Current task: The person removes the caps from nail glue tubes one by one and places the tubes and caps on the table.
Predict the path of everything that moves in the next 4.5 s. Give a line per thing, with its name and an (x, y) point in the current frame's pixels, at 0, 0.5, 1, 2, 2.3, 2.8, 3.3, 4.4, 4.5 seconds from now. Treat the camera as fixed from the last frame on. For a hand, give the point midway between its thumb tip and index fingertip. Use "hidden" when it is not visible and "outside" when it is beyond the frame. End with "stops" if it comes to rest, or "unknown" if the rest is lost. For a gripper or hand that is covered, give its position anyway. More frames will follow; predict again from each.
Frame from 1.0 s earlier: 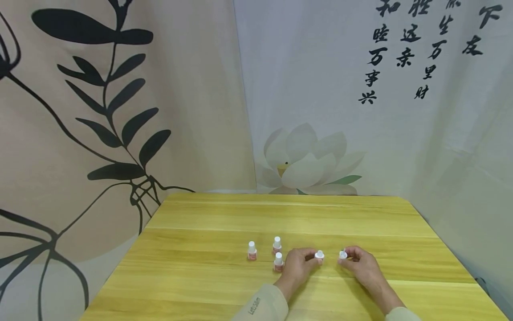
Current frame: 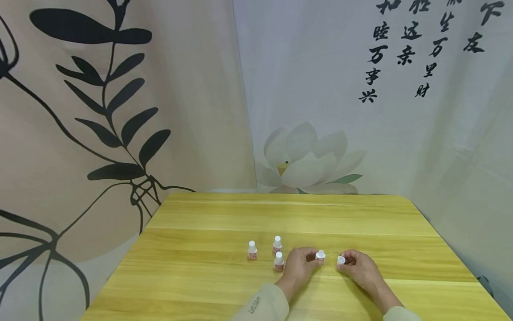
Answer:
left hand: (318, 259) (318, 259) (317, 260) (321, 245) (310, 225) (278, 204) (268, 208) (271, 228) (271, 229)
right hand: (333, 263) (335, 260) (335, 260) (353, 231) (347, 221) (319, 217) (297, 224) (281, 242) (279, 242)

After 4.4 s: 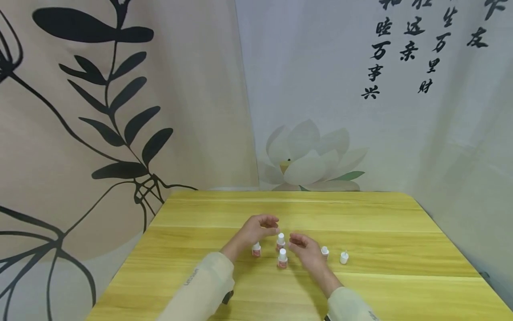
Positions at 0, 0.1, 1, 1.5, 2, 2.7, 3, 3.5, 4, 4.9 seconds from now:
left hand: (275, 225) (274, 227) (277, 232) (278, 235) stops
right hand: (284, 239) (283, 239) (278, 243) stops

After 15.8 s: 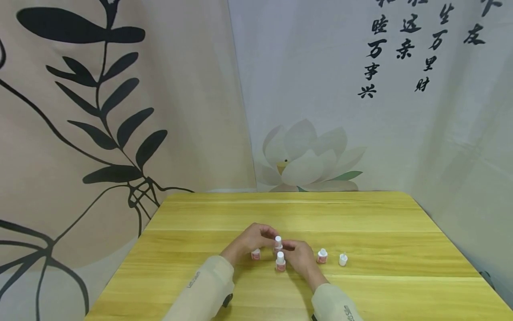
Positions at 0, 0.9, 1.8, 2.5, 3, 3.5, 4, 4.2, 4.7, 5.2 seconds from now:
white glue cap with brush: (278, 240) (278, 240) (278, 239) (278, 239) (278, 240) (278, 236) (277, 232) (276, 231) stops
left hand: (275, 241) (275, 241) (275, 240) (275, 241) (275, 240) (274, 235) (274, 231) (273, 231) (272, 229) (270, 227)

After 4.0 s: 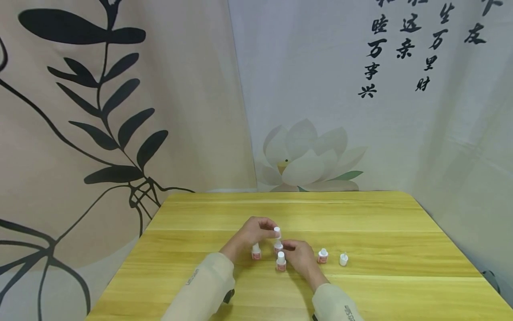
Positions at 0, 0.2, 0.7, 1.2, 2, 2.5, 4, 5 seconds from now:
white glue cap with brush: (277, 232) (277, 231) (276, 229) (274, 228) (274, 227) (273, 226) (272, 224) (272, 221)
left hand: (274, 231) (273, 231) (272, 229) (271, 227) (270, 227) (269, 226) (266, 223) (265, 222)

